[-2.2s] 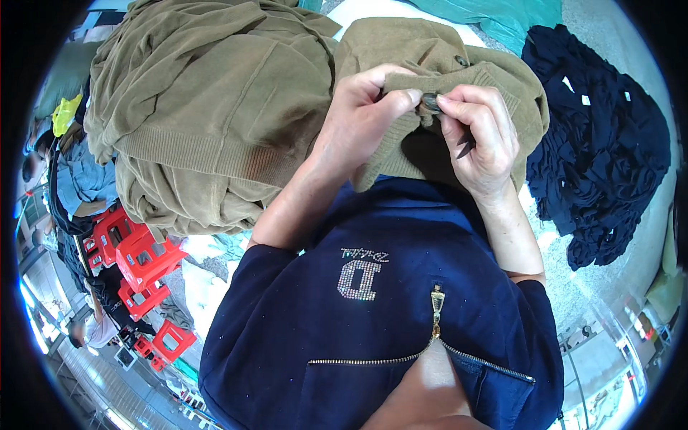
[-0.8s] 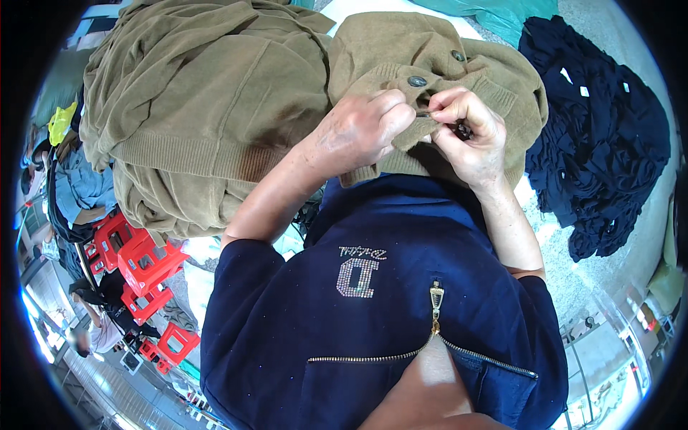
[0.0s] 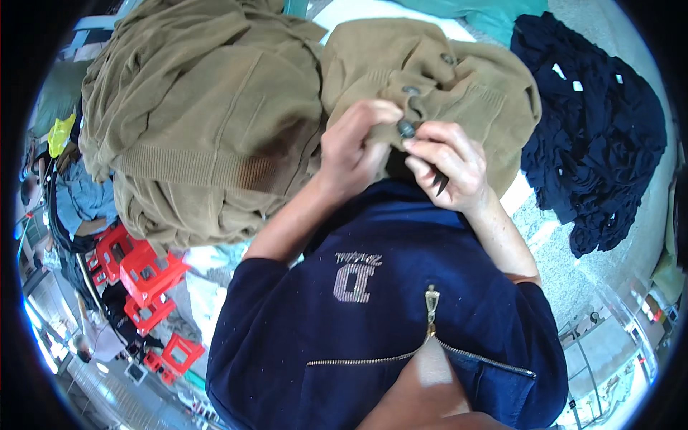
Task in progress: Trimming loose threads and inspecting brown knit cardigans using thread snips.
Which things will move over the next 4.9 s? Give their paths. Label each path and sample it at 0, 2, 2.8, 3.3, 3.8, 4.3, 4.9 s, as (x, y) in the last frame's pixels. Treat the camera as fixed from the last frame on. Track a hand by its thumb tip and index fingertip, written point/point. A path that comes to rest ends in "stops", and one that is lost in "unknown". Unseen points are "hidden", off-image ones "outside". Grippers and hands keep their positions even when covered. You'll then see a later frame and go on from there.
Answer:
brown knit cardigan: (430, 91) outside stops
brown knit cardigan: hidden (149, 108) (274, 109) (352, 101) (410, 125) (285, 80) (276, 54)
black thread snips: (441, 181) hidden (405, 34) hidden hidden hidden hidden
left hand: (379, 137)/(393, 118) (179, 83)/(164, 70) (322, 140)/(299, 85) (330, 153)/(347, 130) (460, 254)/(459, 235) (355, 184)/(367, 170) (153, 213)/(160, 196)
right hand: (418, 151)/(419, 142) (527, 17)/(527, 15) (401, 49)/(371, 36) unknown

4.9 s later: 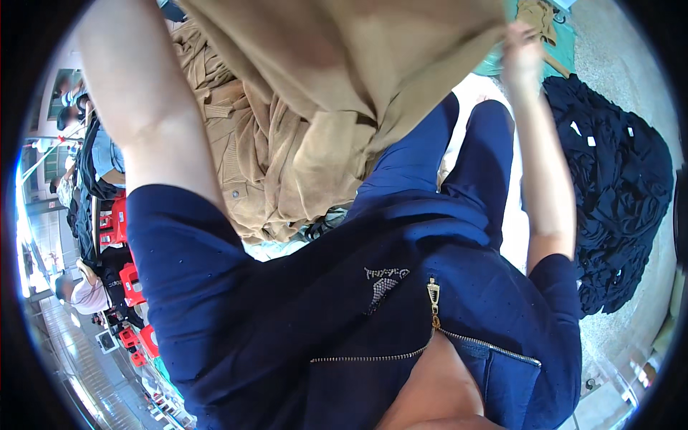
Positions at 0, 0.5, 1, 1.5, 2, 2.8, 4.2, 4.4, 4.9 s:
brown knit cardigan: (355, 64) (400, 126) (434, 153) (442, 157) (463, 153) (454, 163) (437, 141) stops
left hand: (212, 151)/(223, 142) (212, 126)/(220, 122) (281, 116)/(277, 104) (472, 110)/(476, 109) (494, 143)/(490, 99) (485, 138)/(492, 124) (485, 119)/(486, 115) (487, 126)/(490, 121) (487, 130)/(490, 125)
right hand: (513, 29)/(510, 36) (560, 197)/(562, 190) (522, 160)/(520, 166) (523, 171)/(509, 160) (448, 196)/(449, 190) (477, 232)/(476, 216) (496, 141)/(497, 127) (505, 131)/(513, 131) (498, 132)/(504, 133)

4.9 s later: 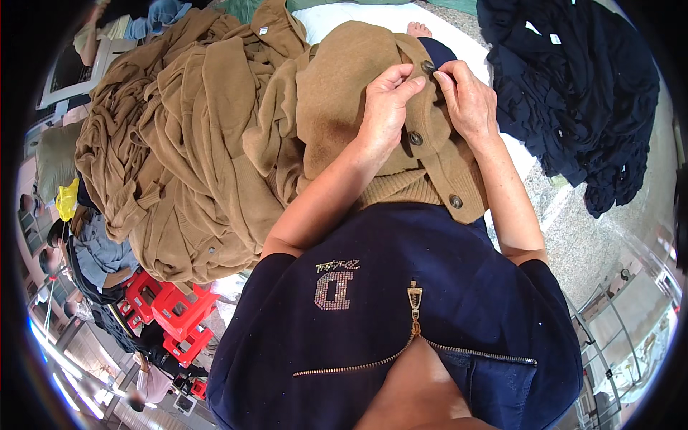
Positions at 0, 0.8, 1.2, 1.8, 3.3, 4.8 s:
brown knit cardigan: (371, 113) (369, 128) (369, 120) (437, 104) (343, 143) (355, 141)
black thread snips: hidden (429, 77) (442, 48) hidden (402, 50) (388, 95)
left hand: (421, 78)/(424, 70) outside (336, 116)/(323, 114) (380, 139)/(371, 133) (303, 99)/(309, 91) (348, 117)/(334, 101)
right hand: (437, 75)/(445, 72) (403, 96)/(431, 66) (437, 57)/(447, 45) (619, 135)/(612, 127) (385, 62)/(362, 54) (364, 105)/(363, 96)

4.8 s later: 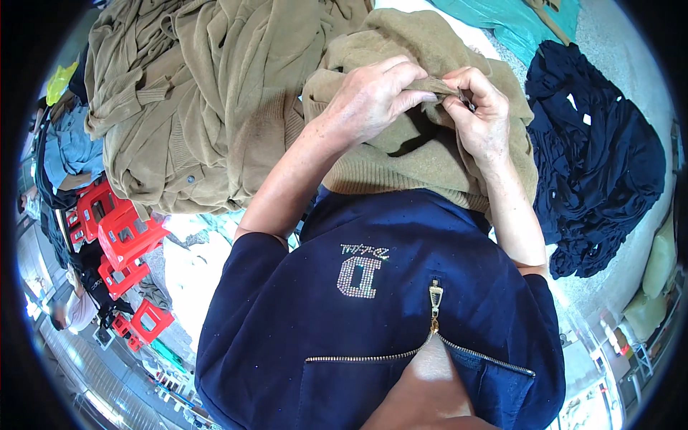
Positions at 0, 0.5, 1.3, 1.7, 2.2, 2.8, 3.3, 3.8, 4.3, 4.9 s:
black thread snips: (468, 100) (481, 96) (495, 148) (518, 174) (458, 163) (469, 99) (472, 99) (483, 103) stops
left hand: (426, 100)/(422, 79) (438, 102)/(429, 83) (331, 88)/(337, 82) (375, 90)/(379, 91) (428, 103)/(434, 99) (436, 95)/(428, 71) (439, 87)/(432, 80) (430, 100)/(438, 81) (447, 101)/(447, 79) (443, 110)/(432, 84)
right hand: (441, 97)/(446, 89) (448, 97)/(452, 92) (491, 149)/(495, 136) (494, 145)/(493, 131) (447, 132)/(446, 120) (440, 93)/(448, 83) (448, 90)/(458, 86) (460, 97)/(466, 86) (458, 101)/(468, 96) (456, 101)/(465, 98)

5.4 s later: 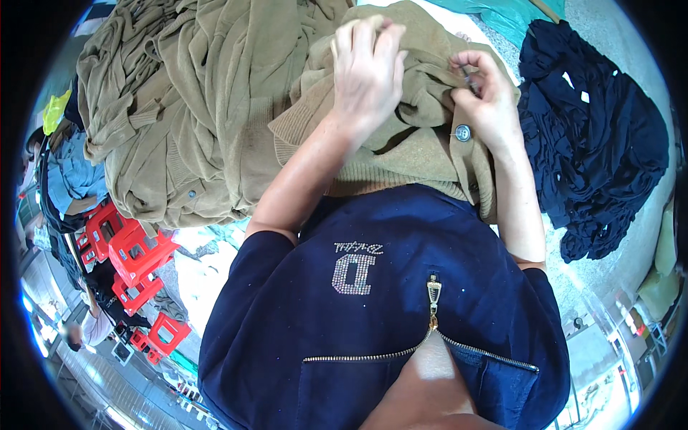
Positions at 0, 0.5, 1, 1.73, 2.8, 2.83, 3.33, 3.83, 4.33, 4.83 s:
brown knit cardigan: (409, 113) (404, 104) (420, 105) (425, 108) (400, 112) (399, 112) (387, 118) (387, 115) (390, 111) (396, 114)
black thread snips: (472, 83) (496, 68) (520, 168) (510, 165) (528, 158) (532, 159) (434, 168) (427, 131) (431, 101) (432, 122)
left hand: (401, 54)/(404, 41) (472, 137)/(471, 129) (471, 124)/(484, 130) (481, 122)/(488, 136) (334, 109)/(329, 95) (334, 106)/(332, 95) (391, 108)/(393, 104) (388, 126)/(385, 100) (384, 118)/(369, 103) (351, 78)/(350, 70)
right hand: (455, 90)/(452, 63) (477, 73)/(475, 55) (508, 163)/(524, 148) (493, 156)/(506, 144) (512, 147)/(513, 137) (515, 146)/(517, 136) (413, 142)/(409, 131) (402, 121)/(399, 96) (405, 105)/(411, 96) (427, 128)/(432, 110)

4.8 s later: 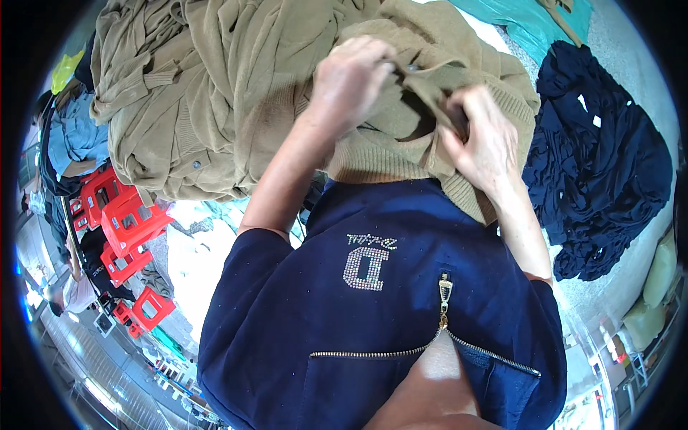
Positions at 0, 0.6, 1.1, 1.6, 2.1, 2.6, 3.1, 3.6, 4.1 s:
brown knit cardigan: (425, 107) (420, 112) (433, 114) (424, 97) (423, 95) (429, 86) (452, 87) (447, 79) (436, 88)
black thread snips: (459, 120) (454, 154) (527, 161) (484, 136) (481, 116) (480, 115) (453, 113) (468, 118) (483, 119)
left hand: (385, 65)/(385, 57) (289, 58)/(315, 57) (431, 59)/(434, 48) (441, 118)/(446, 86) (436, 117)/(443, 90) (430, 107)/(438, 97) (398, 114)/(410, 97) (418, 101)/(416, 88) (435, 115)/(426, 94)
right hand: (454, 126)/(461, 109) (449, 158)/(455, 144) (498, 124)/(504, 116) (457, 106)/(468, 95) (452, 110)/(455, 93) (453, 108)/(461, 99) (425, 111)/(439, 104) (448, 95)/(459, 99) (458, 110)/(461, 100)

